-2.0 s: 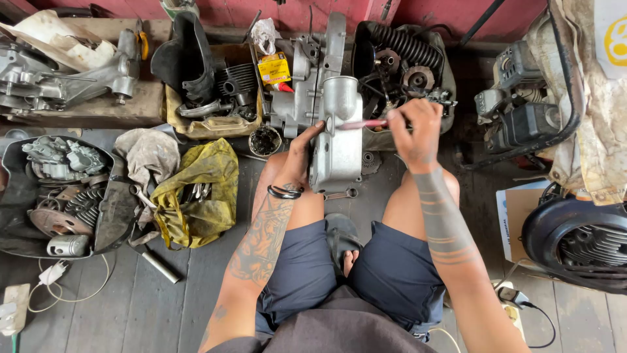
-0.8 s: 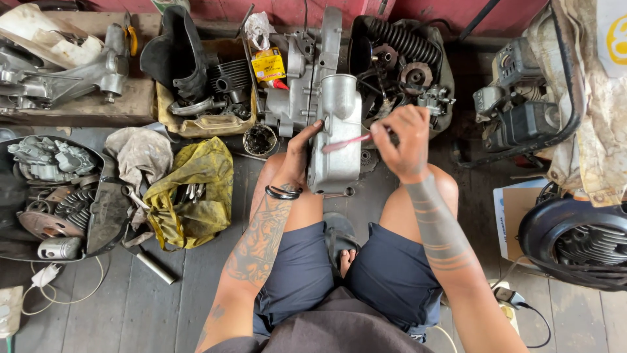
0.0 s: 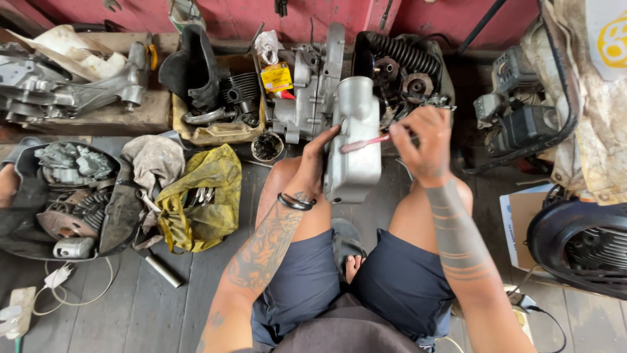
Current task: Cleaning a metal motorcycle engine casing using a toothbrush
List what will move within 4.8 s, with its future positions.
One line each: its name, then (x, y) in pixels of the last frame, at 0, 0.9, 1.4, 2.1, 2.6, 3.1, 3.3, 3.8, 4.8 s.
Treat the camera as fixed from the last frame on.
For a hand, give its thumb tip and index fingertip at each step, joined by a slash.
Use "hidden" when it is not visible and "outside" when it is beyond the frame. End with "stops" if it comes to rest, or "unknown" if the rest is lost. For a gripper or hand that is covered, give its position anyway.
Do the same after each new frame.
silver metal engine casing: (356, 139) (391, 75) (379, 76) (372, 80) (375, 99) (361, 122) (357, 141) (345, 162) (343, 160)
pink toothbrush: (374, 140) (426, 73) (426, 51) (412, 85) (411, 87) (392, 135) (382, 141) (372, 155) (361, 161)
left hand: (336, 123)/(350, 130) (349, 47)/(372, 32) (345, 39)/(368, 46) (340, 45)/(376, 45) (340, 85)/(359, 75) (336, 105)/(340, 107) (337, 127)/(337, 124) (322, 146)/(325, 144) (327, 143)/(333, 140)
right hand: (392, 123)/(398, 131) (447, 44)/(455, 59) (457, 25)/(459, 47) (436, 58)/(440, 68) (444, 66)/(444, 71) (404, 120)/(405, 123) (397, 124)/(402, 128) (383, 135)/(391, 141) (377, 142)/(379, 146)

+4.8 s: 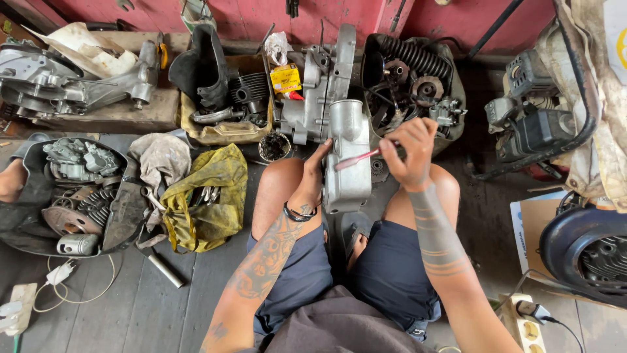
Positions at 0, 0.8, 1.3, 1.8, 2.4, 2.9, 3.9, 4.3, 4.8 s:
pink toothbrush: (366, 156) (365, 159) (377, 142) (380, 138) (361, 166) (375, 153) (380, 143) (382, 141) (367, 163)
right hand: (382, 137)/(384, 141) (380, 138)/(384, 144) (395, 125)/(401, 132) (397, 123)/(403, 130) (371, 147)/(376, 151) (387, 134)/(392, 138) (397, 126)/(404, 129) (400, 124)/(408, 129) (379, 145)/(387, 146)

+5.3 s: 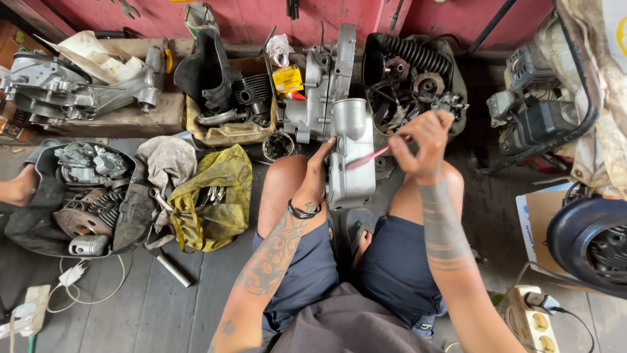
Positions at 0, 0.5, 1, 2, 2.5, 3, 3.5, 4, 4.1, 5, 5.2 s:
pink toothbrush: (375, 155) (387, 140) (385, 140) (366, 153) (381, 135) (387, 130) (378, 148) (369, 157) (378, 149) (391, 135) (372, 157)
right hand: (387, 136)/(396, 138) (403, 123)/(411, 127) (404, 122)/(411, 128) (378, 135)/(386, 142) (400, 117)/(407, 126) (404, 114)/(410, 122) (396, 130)/(403, 137) (383, 139)/(390, 141) (394, 127)/(400, 131) (408, 119)/(415, 119) (386, 139)/(394, 137)

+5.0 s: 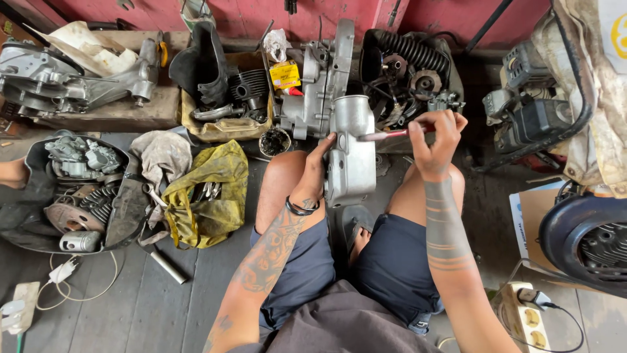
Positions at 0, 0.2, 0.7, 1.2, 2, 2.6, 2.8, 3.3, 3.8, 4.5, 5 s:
pink toothbrush: (390, 134) (372, 157) (369, 154) (383, 138) (384, 144) (367, 163) (383, 144) (387, 137) (377, 151) (385, 138) (373, 155)
left hand: (332, 135)/(337, 132) (335, 132)/(341, 130) (329, 133)/(333, 134) (327, 136)/(329, 133) (328, 139)/(334, 134) (333, 140)/(337, 132) (336, 141)/(342, 133) (348, 136)/(358, 131) (326, 143)/(332, 134) stops
right hand: (407, 120)/(414, 119) (386, 139)/(393, 137) (384, 136)/(390, 138) (400, 123)/(406, 125) (402, 126)/(407, 129) (384, 142)/(391, 144) (399, 128)/(406, 129) (404, 124)/(410, 127) (393, 133)/(399, 139) (402, 124)/(407, 132) (387, 140)/(395, 147)

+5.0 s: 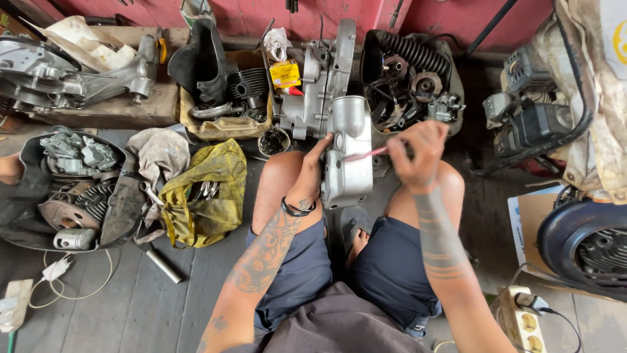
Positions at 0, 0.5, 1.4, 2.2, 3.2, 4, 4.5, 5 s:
pink toothbrush: (374, 152) (361, 166) (364, 156) (362, 157) (376, 139) (375, 146) (388, 131) (377, 146)
right hand: (388, 137)/(397, 143) (376, 146)/(380, 150) (382, 136)/(388, 143) (371, 147)/(389, 147) (384, 129)/(404, 135) (383, 134)/(396, 137) (399, 124)/(411, 130) (383, 136)/(399, 139)

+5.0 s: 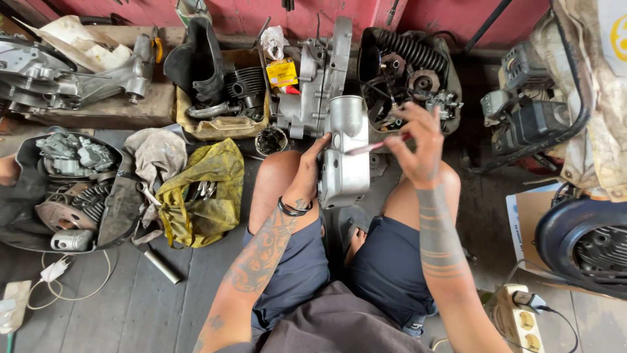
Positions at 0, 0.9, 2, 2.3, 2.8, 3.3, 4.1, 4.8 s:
pink toothbrush: (376, 146) (362, 163) (378, 146) (380, 144) (382, 141) (374, 151) (379, 138) (378, 136)
right hand: (383, 137)/(399, 139) (367, 157)/(386, 153) (391, 138)/(405, 140) (391, 138)/(406, 139) (393, 135)/(408, 139) (385, 143)/(399, 144) (393, 130)/(406, 133) (390, 130)/(404, 131)

